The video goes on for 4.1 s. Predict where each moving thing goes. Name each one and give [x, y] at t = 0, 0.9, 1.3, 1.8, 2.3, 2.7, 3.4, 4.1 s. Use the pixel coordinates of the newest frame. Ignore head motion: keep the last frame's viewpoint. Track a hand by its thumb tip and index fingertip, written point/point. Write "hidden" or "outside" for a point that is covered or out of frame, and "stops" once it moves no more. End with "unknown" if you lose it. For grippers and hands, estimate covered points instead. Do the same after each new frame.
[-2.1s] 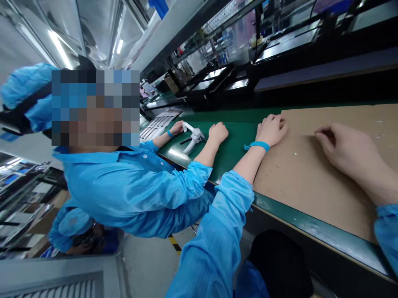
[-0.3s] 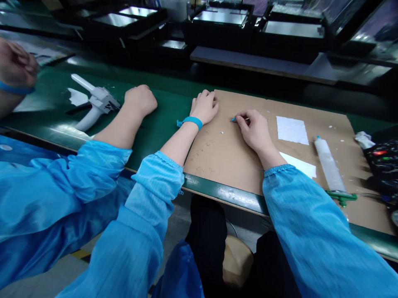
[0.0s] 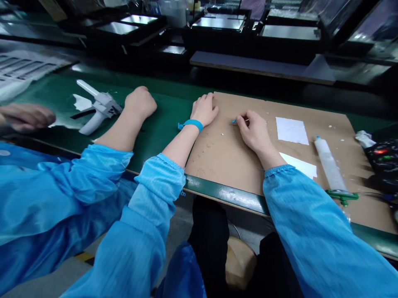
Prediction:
small blue dispensing needle tip: [234, 122] [239, 119] [240, 203] [322, 244] [224, 244] [192, 237] [189, 209] [189, 205]
brown cardboard sheet: [277, 153] [279, 153] [276, 154] [250, 147] [272, 150] stops
left hand: [216, 107]/[215, 98] [218, 107]/[217, 99] [214, 108]/[210, 100] [237, 113]/[234, 104] [224, 134]/[212, 119] [181, 252]/[196, 242] [188, 212]/[191, 202] [188, 208]/[190, 204]
right hand: [238, 117]/[238, 122] [242, 108]/[244, 117] [239, 200]/[241, 206] [337, 251]/[330, 254] [229, 250]/[231, 258] [200, 243]/[198, 248] [194, 210]/[188, 195] [200, 207]/[185, 198]

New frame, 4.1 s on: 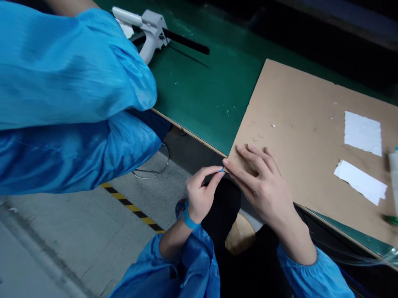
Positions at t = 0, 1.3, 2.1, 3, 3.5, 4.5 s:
small blue dispensing needle tip: [223, 170] [225, 170] [213, 170] [218, 175] [225, 173] [226, 172]
left hand: [221, 172]/[223, 169] [221, 171]/[225, 173] [214, 168]/[217, 170] [217, 178]/[218, 176] [223, 175]/[225, 171] [222, 174]/[227, 169]
right hand: [233, 175]/[222, 161] [232, 175]/[222, 162] [232, 175]/[222, 161] [239, 175]/[231, 161] [234, 178]/[234, 158] [235, 179]/[234, 155]

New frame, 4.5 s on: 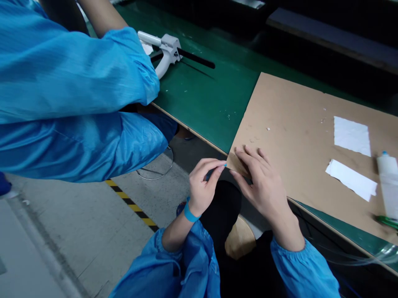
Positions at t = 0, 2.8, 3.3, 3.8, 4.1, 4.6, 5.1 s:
right hand: [233, 171]/[232, 150] outside outside outside outside [395, 133]/outside outside

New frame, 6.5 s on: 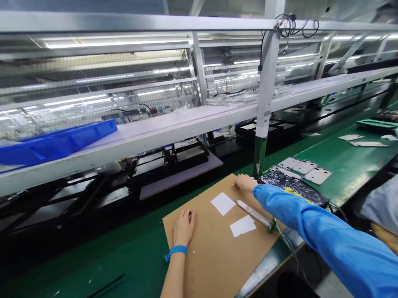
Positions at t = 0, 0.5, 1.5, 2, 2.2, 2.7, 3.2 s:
right hand: [231, 186]/[233, 182] [237, 116]/[237, 119] [239, 110]/[240, 111] [239, 106]/[241, 109] [243, 103]/[247, 104] [253, 117]/[256, 113] [216, 194]/[221, 195]

